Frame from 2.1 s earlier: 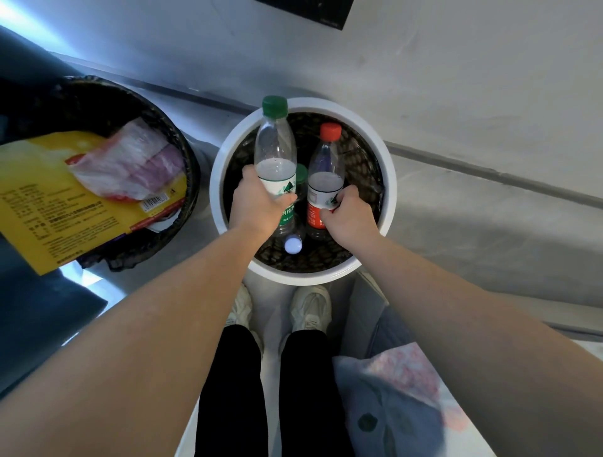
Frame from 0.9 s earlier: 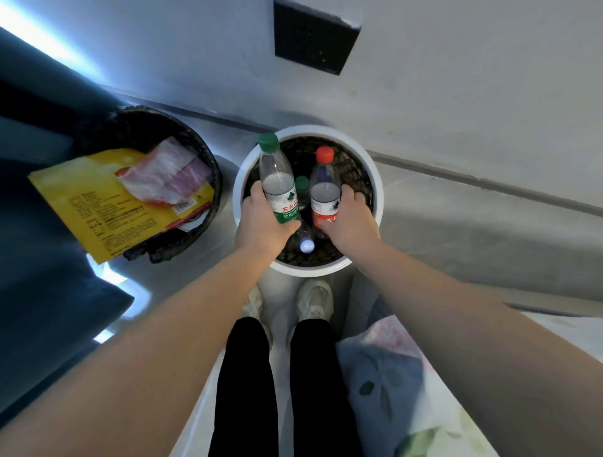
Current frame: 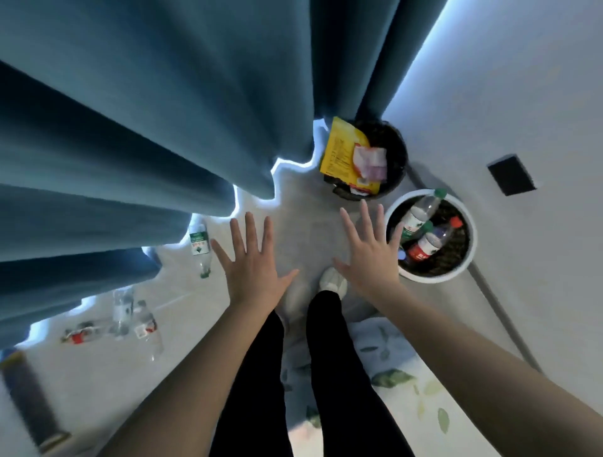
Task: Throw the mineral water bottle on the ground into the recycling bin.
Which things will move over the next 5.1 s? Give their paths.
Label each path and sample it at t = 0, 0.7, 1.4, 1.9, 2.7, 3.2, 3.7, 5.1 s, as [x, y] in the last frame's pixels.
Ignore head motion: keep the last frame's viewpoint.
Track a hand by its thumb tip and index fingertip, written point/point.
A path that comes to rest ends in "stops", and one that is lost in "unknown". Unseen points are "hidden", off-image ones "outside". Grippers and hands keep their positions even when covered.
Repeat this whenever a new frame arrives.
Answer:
white-capped bottle with red and white label: [147, 330] [147, 330] [147, 330] [147, 330] [90, 374] outside outside [464, 167]
pale blue-capped water bottle: [122, 309] [122, 309] [122, 309] [122, 309] [49, 354] outside outside [545, 251]
left hand: [298, 265]/[265, 216] [98, 385]/[44, 380] [44, 438]/[6, 451] [120, 362]/[95, 367] [96, 393]/[81, 387] outside outside [456, 208]/[460, 161]
right hand: [331, 258]/[344, 208] [138, 346]/[109, 312] [56, 374]/[25, 361] [104, 329]/[82, 325] [55, 357]/[40, 350] outside outside [522, 248]/[564, 247]

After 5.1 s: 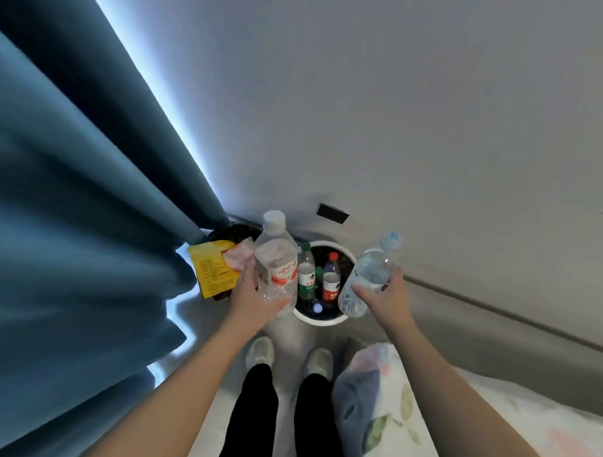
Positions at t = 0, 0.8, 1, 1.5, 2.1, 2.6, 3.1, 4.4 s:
white-capped bottle with red and white label: [277, 266] [324, 280] [326, 280] [326, 280] [324, 283] [324, 283] [324, 283] hidden
pale blue-capped water bottle: [368, 276] [345, 278] [347, 281] [346, 283] [344, 287] [344, 287] hidden hidden
left hand: [291, 297]/[273, 262] [316, 297]/[313, 279] [315, 298]/[315, 275] [309, 296]/[314, 269] [302, 311]/[288, 272] [218, 440]/[154, 407] outside outside
right hand: [354, 288]/[376, 266] [333, 285]/[348, 285] [333, 288]/[350, 290] [333, 292]/[346, 294] [336, 309]/[353, 281] [262, 419]/[245, 350] outside outside

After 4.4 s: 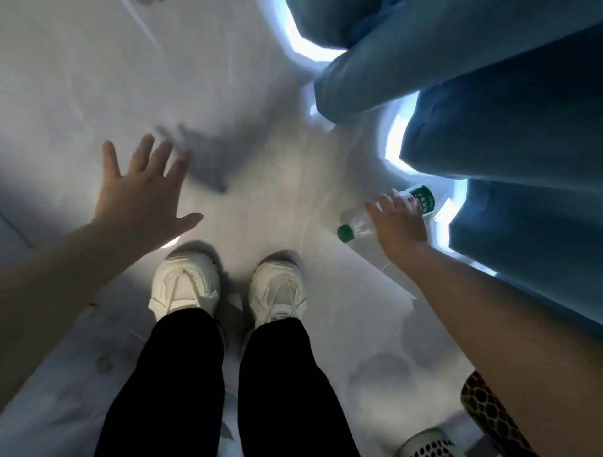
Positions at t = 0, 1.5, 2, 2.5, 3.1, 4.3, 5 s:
green-capped water bottle: [388, 213] outside outside outside hidden hidden hidden
left hand: [199, 218]/[181, 149] outside outside outside unknown
right hand: [383, 231]/[371, 199] outside outside outside unknown

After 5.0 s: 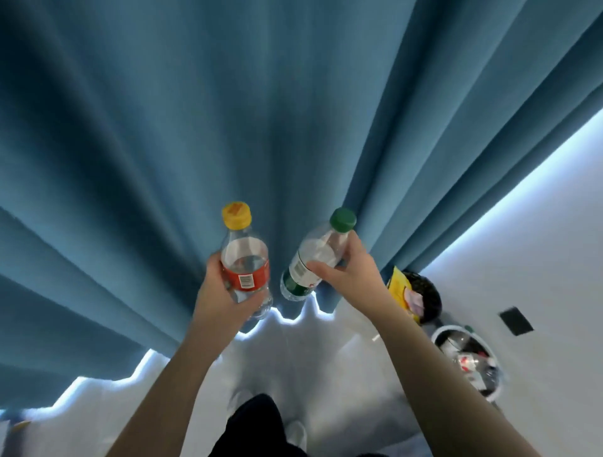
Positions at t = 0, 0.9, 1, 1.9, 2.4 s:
green-capped water bottle: [315, 258] [569, 329] [588, 344] [477, 374] [477, 375]
yellow-capped bottle with red label: [246, 266] [526, 273] [537, 286] [473, 345] [473, 345]
left hand: [270, 295]/[241, 259] [514, 298]/[516, 271] [525, 311]/[530, 283] [458, 356]/[457, 344] [454, 354]/[454, 342]
right hand: [309, 263]/[325, 241] [565, 327]/[590, 329] [584, 339]/outside [480, 364]/[491, 379] [476, 370]/[487, 381]

